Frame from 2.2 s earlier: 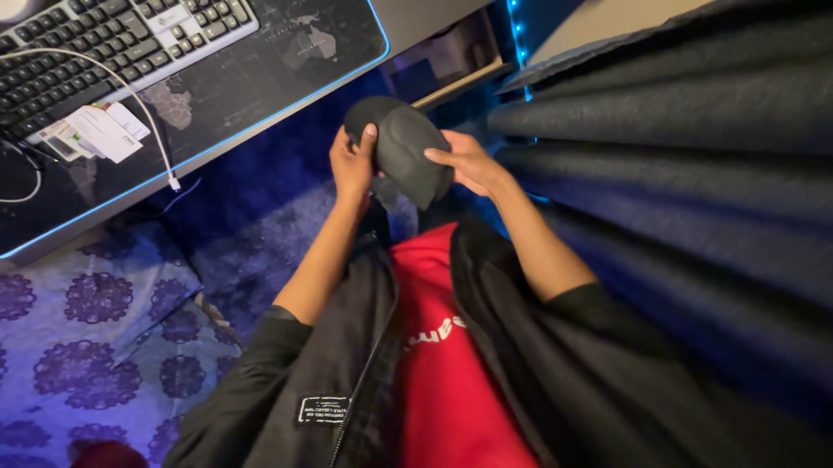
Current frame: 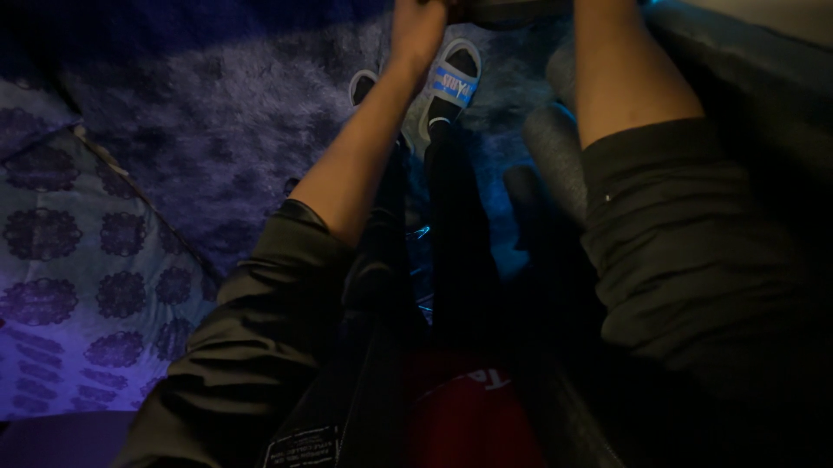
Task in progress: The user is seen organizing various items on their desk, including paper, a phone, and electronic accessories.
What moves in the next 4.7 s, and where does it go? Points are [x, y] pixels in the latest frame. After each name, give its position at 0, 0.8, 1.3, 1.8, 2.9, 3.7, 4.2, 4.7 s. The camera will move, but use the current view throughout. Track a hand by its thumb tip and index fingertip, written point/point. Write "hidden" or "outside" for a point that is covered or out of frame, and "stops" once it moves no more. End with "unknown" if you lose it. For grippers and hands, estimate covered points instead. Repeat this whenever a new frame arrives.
light wooden drawer with dark front: [510, 10] [507, 2] outside outside outside outside outside outside
left hand: [440, 2]/outside outside [417, 15]/[432, 3] [417, 38]/[431, 23] [433, 56]/[441, 28] [426, 51]/[428, 31] outside outside

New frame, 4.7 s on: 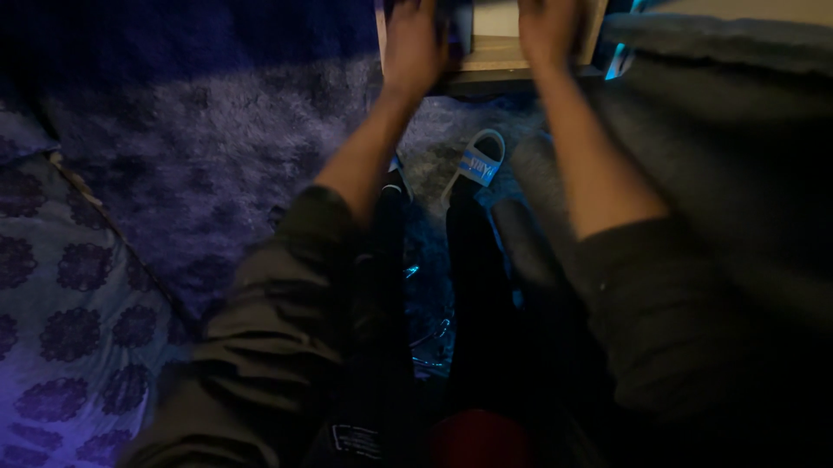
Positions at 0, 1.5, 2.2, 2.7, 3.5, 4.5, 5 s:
light wooden drawer with dark front: [492, 42] [522, 18] hidden hidden hidden hidden hidden
left hand: [447, 24]/[432, 12] [456, 42]/[467, 34] [288, 69]/[317, 16] outside unknown

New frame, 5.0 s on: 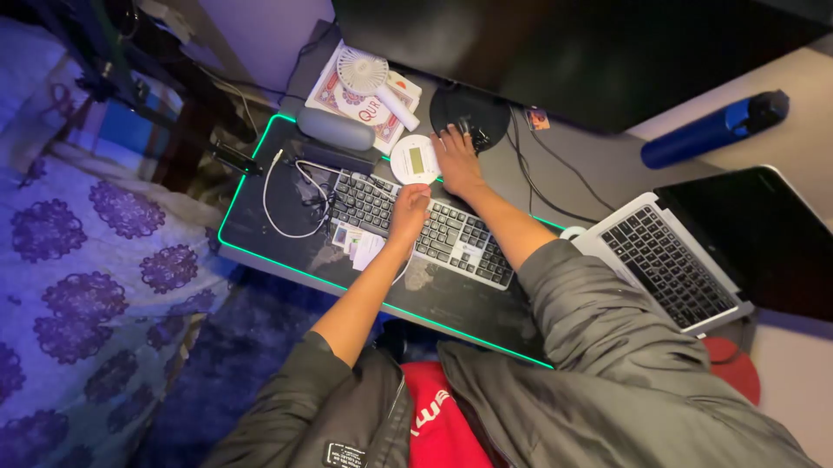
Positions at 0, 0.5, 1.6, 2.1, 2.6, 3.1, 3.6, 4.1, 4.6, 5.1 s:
white keypad meter with black cord: [419, 160] [427, 159] [585, 331] [595, 339] [666, 362] [644, 343] [641, 341] [605, 335] [571, 302] [554, 317]
left hand: [427, 197]/[428, 189] [428, 203]/[427, 196] [632, 395]/[611, 359] [634, 378]/[619, 368] [599, 428]/[607, 405] [589, 442]/[594, 409] [577, 393]/[575, 378] [597, 407]/[591, 392] [576, 389]/[581, 374] [560, 389]/[559, 377]
right hand: [448, 169]/[434, 131] [445, 187]/[451, 146] [667, 379]/[642, 356] [654, 406]/[634, 375] [726, 441]/[694, 387] [682, 410]/[669, 365] [667, 408]/[657, 374] [641, 412]/[645, 382] [613, 396]/[600, 369] [572, 398]/[566, 376]

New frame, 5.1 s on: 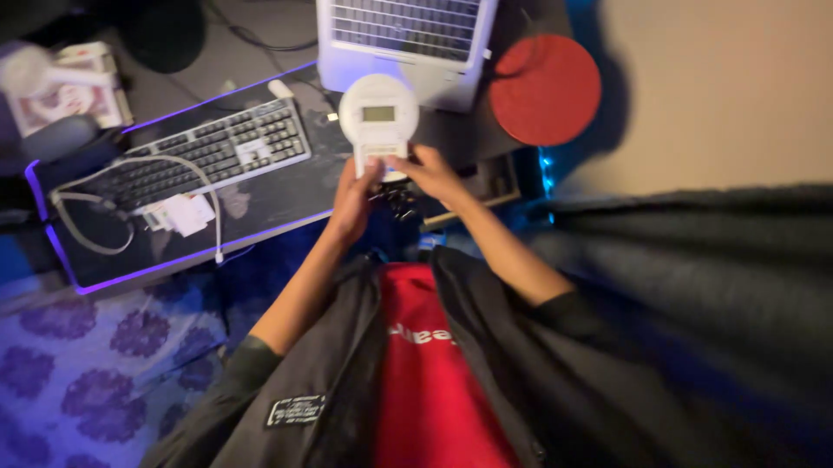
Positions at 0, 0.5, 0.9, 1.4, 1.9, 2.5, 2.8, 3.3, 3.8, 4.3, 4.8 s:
white keypad meter with black cord: [379, 125] [403, 153] [448, 158] [469, 144] [477, 152] [481, 148] [478, 150] [468, 153] [467, 182] [481, 188] [480, 202]
left hand: [373, 161]/[379, 156] [404, 178]/[411, 170] [447, 180]/[452, 176] [474, 165]/[472, 164] [478, 169]/[478, 170] [481, 167]/[483, 167] [478, 169]/[480, 168] [470, 171]/[472, 172] [470, 198]/[471, 200] [483, 203]/[484, 208] [477, 208]/[478, 211]
right hand: [389, 159]/[383, 150] [473, 171]/[450, 183] [523, 150]/[507, 159] [526, 97]/[502, 103] [525, 131]/[512, 146] [517, 128]/[511, 135] [512, 114]/[521, 135] [505, 107]/[495, 105] [496, 172]/[488, 179] [515, 205]/[501, 217] [485, 208]/[482, 209]

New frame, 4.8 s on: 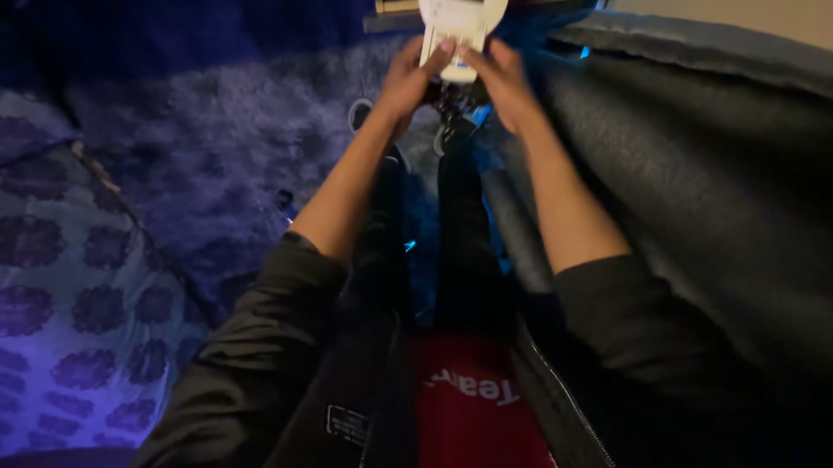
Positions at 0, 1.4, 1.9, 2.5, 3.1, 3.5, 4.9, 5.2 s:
light wooden drawer with dark front: [501, 10] [501, 10] [501, 10] outside outside outside outside outside
left hand: [450, 42]/[453, 39] outside outside outside outside/[423, 8] outside/[415, 8] outside outside
right hand: [465, 48]/[461, 39] outside unknown

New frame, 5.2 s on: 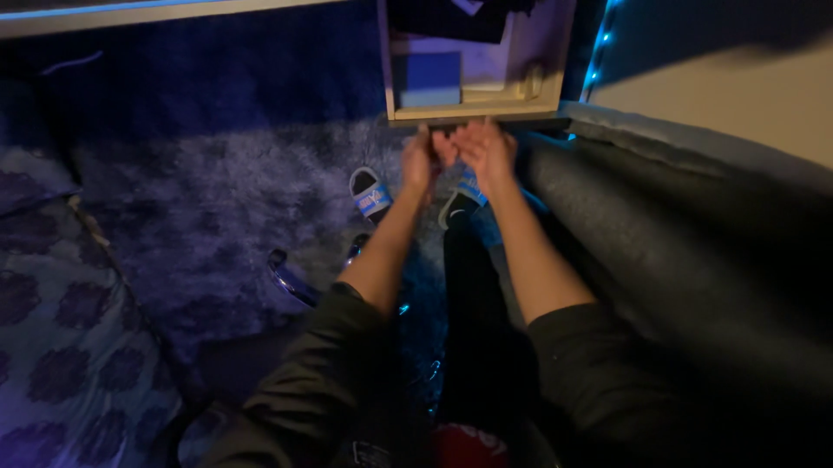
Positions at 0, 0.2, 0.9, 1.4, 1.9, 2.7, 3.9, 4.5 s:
left hand: [421, 123]/[443, 131] [424, 136]/[436, 144] [425, 155]/[431, 151] [359, 240]/[364, 202] outside outside unknown
right hand: [489, 117]/[472, 123] [493, 130]/[495, 137] [480, 143]/[476, 140] [388, 321]/[347, 300] outside unknown

